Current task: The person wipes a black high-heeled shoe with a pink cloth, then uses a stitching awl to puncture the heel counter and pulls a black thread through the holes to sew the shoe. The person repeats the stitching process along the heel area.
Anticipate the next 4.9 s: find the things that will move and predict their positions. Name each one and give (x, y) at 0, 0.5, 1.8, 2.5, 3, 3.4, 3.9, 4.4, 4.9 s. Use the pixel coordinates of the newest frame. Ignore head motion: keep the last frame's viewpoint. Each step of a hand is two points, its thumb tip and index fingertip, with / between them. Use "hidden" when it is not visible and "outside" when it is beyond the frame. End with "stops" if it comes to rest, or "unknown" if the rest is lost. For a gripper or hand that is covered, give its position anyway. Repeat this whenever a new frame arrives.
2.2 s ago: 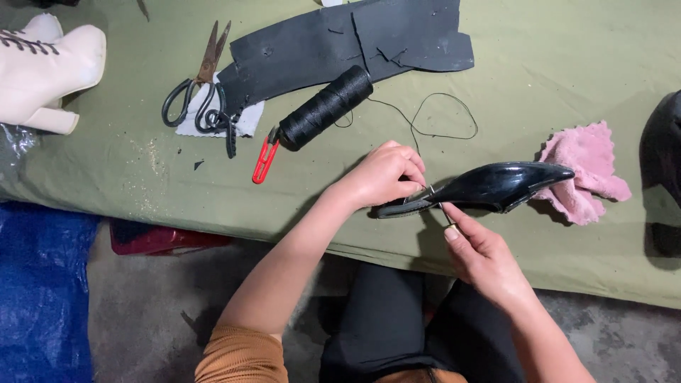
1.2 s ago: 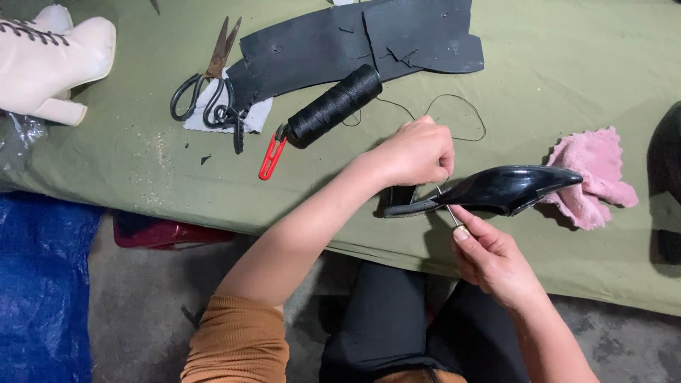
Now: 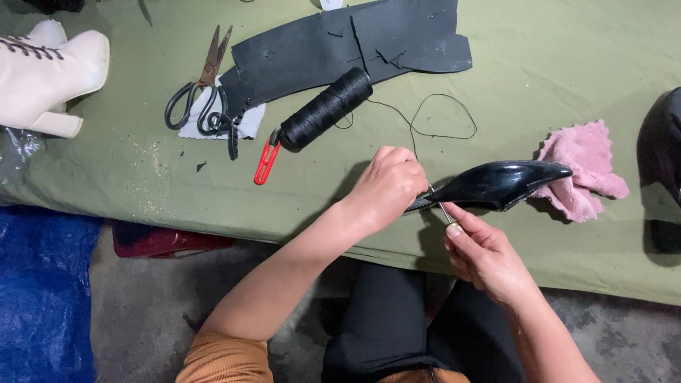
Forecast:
left hand: (414, 183)/(415, 194) (411, 188)/(419, 194) (409, 184)/(411, 200) (412, 195)/(419, 195) (410, 184)/(407, 190) (400, 177)/(410, 186) (419, 170)/(429, 180) (424, 177)/(408, 186) (426, 176)/(433, 179)

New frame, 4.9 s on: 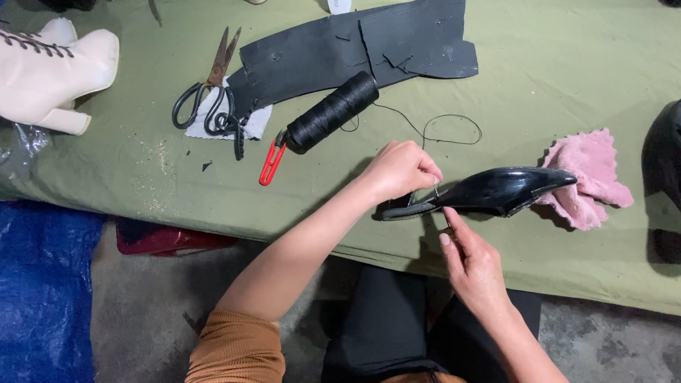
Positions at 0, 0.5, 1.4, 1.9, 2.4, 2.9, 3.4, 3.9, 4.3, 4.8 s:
strand of black thread: (424, 143) (423, 149) (424, 154) (425, 154) (425, 151) (426, 145) (426, 144) (426, 154) stops
left hand: (431, 181)/(439, 183) (420, 194)/(426, 196) (430, 199)/(433, 198) (426, 194)/(431, 193) (428, 180)/(433, 181) (434, 183)/(438, 184) (432, 179)/(437, 184) (424, 213)/(429, 196) (431, 209)/(432, 194) (432, 207)/(433, 193)

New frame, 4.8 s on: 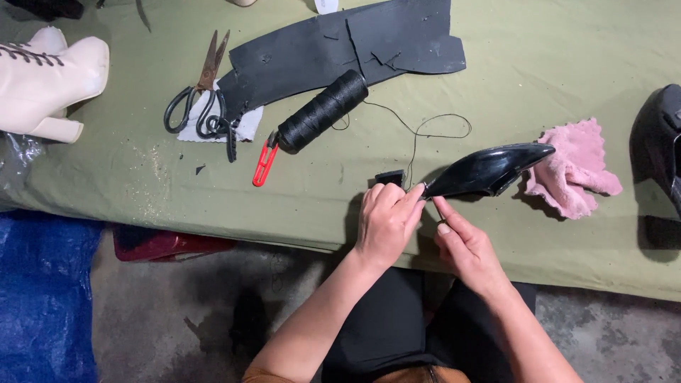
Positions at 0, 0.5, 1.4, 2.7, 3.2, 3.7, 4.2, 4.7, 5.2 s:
black high-heeled mule shoe: (472, 176) (471, 174) (480, 197) (484, 200) (487, 145) (487, 141) (490, 138) (491, 141) (494, 144)
wooden-handled stitching awl: (443, 223) (443, 227) (453, 254) (456, 277) (467, 201) (481, 214) (521, 198) (577, 146) (592, 187)
strand of black thread: (414, 152) (413, 151) (414, 154) (410, 154) (415, 136) stops
left hand: (421, 202)/(422, 188) (419, 199)/(420, 186) (421, 208)/(428, 195) (423, 203)/(432, 194) (439, 172)/(444, 154) (439, 167)/(445, 151) (441, 164)/(446, 149) (440, 169)/(446, 154) (440, 177)/(448, 159)
right hand: (446, 228)/(434, 197) (442, 236)/(433, 197) (451, 261)/(444, 221) (454, 257)/(444, 228) (460, 205)/(459, 190) (481, 217)/(471, 203) (518, 211)/(521, 192) (560, 154)/(578, 139) (449, 173)/(460, 167)

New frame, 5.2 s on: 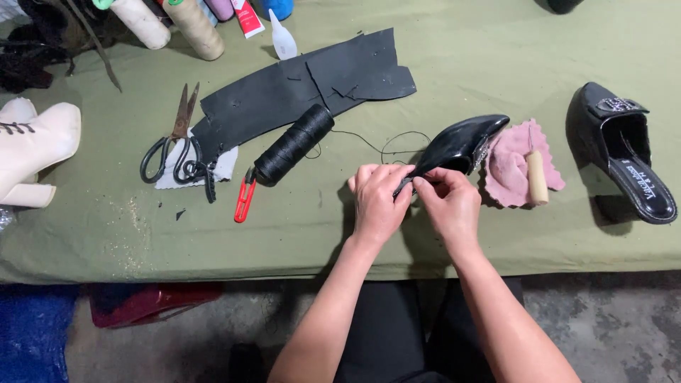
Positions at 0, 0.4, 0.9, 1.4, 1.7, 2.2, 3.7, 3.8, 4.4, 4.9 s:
black high-heeled mule shoe: (450, 150) (450, 152) (457, 167) (460, 168) (460, 166) (458, 167) (458, 163) (456, 157) (450, 153) (450, 151)
strand of black thread: (382, 152) (382, 153) (380, 154) (381, 155) (381, 155) (386, 146) (408, 149) stops
right hand: (418, 182)/(426, 175) (428, 182)/(424, 181) (428, 191)/(429, 195) (433, 197)/(429, 196) (435, 198)/(435, 196) (428, 195)/(433, 193) (428, 190)/(428, 193) (426, 191)/(426, 188) (420, 178)/(423, 181) (435, 183)/(431, 181)

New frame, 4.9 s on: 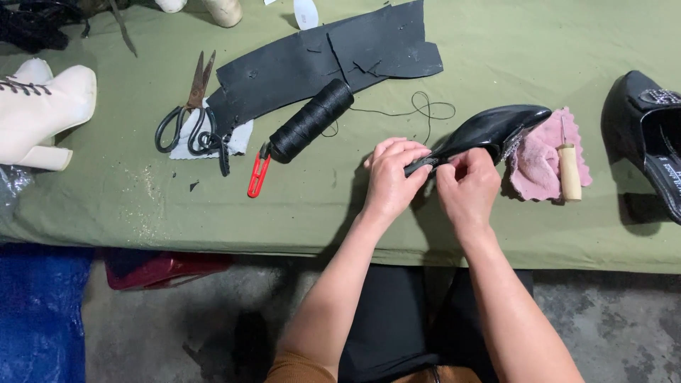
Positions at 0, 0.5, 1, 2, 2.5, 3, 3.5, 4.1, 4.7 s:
black high-heeled mule shoe: (476, 135) (477, 136) (478, 136) (481, 149) stops
strand of black thread: (429, 128) (429, 126) (428, 127) (427, 129) (436, 133) (438, 136) (418, 135) (419, 134) (418, 140)
left hand: (429, 169)/(430, 155) (428, 170)/(430, 154) (429, 172)/(430, 157) (432, 177)/(434, 161) (432, 179)/(434, 163) (434, 178)/(434, 164) (434, 179)/(435, 164) (410, 143)/(420, 131) (389, 84)/(400, 93)
right hand: (456, 168)/(452, 166) (447, 161)/(451, 166) (453, 165)/(466, 157) (464, 174)/(473, 170) (464, 167)/(482, 165) (483, 170)/(491, 160) (490, 178)/(495, 166) (494, 181)/(503, 168) (489, 185)/(497, 174)

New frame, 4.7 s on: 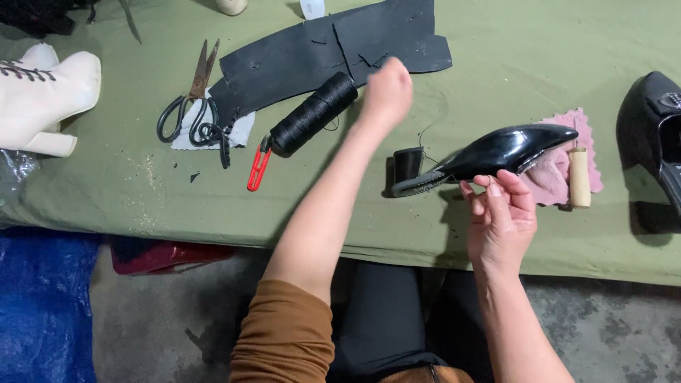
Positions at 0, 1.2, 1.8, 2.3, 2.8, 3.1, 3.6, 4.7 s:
black high-heeled mule shoe: (491, 153) (484, 172) (483, 174) (486, 177) (487, 178) (484, 175) (465, 180) (473, 174)
strand of black thread: (420, 136) (395, 162) (398, 162) (402, 152) (402, 154) (422, 169) (424, 174) (452, 144)
left hand: (394, 77)/(404, 87) (379, 155)/(369, 123) (420, 220)/(418, 196) (402, 201)/(412, 182) (405, 189)/(399, 165) (416, 168)/(423, 145) (419, 181)/(423, 164) (443, 155)/(443, 151)
right hand: (492, 187)/(500, 176) (465, 216)/(467, 198) (487, 226)/(489, 208) (470, 224)/(473, 206) (459, 222)/(469, 201) (449, 215)/(458, 195) (454, 174)/(446, 162) (472, 147)/(473, 120)

